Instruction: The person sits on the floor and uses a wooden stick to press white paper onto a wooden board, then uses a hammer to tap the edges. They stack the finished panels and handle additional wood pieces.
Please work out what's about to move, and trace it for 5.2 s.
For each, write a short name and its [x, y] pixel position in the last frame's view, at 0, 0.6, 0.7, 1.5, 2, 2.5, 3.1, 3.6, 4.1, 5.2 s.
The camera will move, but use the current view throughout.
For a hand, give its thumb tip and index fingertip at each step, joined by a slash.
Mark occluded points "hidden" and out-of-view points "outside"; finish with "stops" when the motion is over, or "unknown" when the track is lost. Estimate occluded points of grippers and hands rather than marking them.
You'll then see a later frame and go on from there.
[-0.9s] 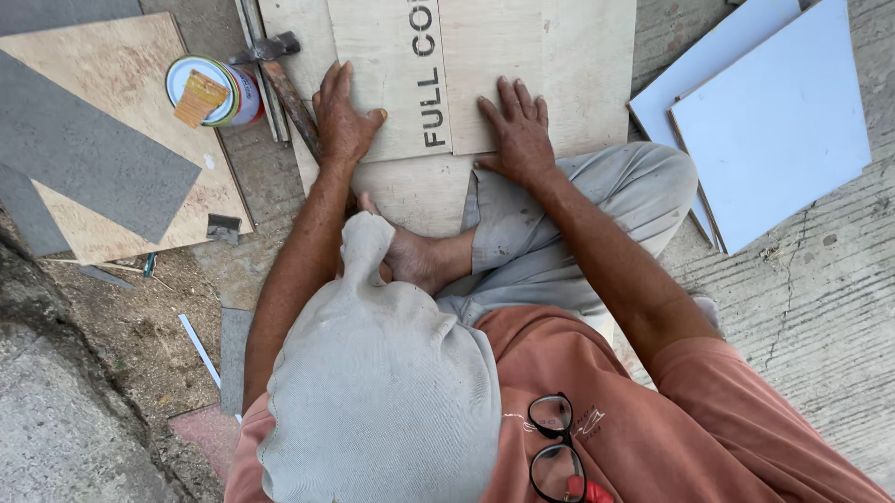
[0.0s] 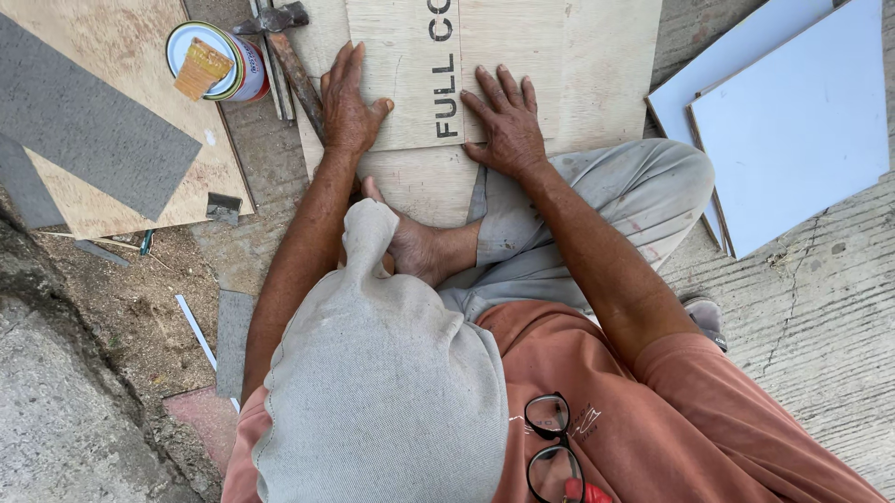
long grey laminate sheet: [73, 112] [73, 112] [73, 112] [73, 112] [73, 112] [73, 112] [64, 117] [68, 97] [78, 106] [411, 14]
left hand: [393, 103]/[358, 37] [395, 102]/[359, 35] [394, 102]/[358, 36] [339, 88]/[296, 46] [325, 157]/[310, 139] [335, 154]/[323, 138] [188, 161]/[123, 176] [209, 167]/[123, 161] [203, 165]/[110, 157] [387, 100]/[362, 79]
right hand: [465, 148]/[463, 96] [466, 150]/[465, 95] [466, 151]/[466, 93] [504, 126]/[526, 71] [533, 115]/[560, 79] [538, 108]/[561, 67] [535, 114]/[559, 71] [535, 119]/[558, 75] [534, 117]/[556, 76] [503, 144]/[509, 98]

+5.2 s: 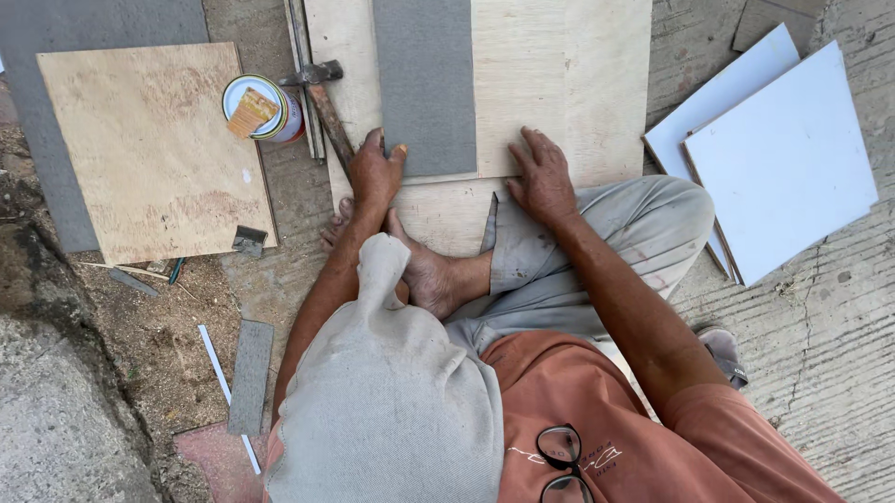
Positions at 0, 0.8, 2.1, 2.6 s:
long grey laminate sheet: [425, 73] [424, 102] [423, 73] [350, 42]
left hand: [401, 149]/[378, 131] [400, 168]/[377, 145] [407, 159]/[387, 136] [323, 150]/[317, 133]
right hand: [509, 186]/[514, 144] [469, 190]/[466, 160] [479, 180]/[472, 159] [481, 184]/[481, 147]

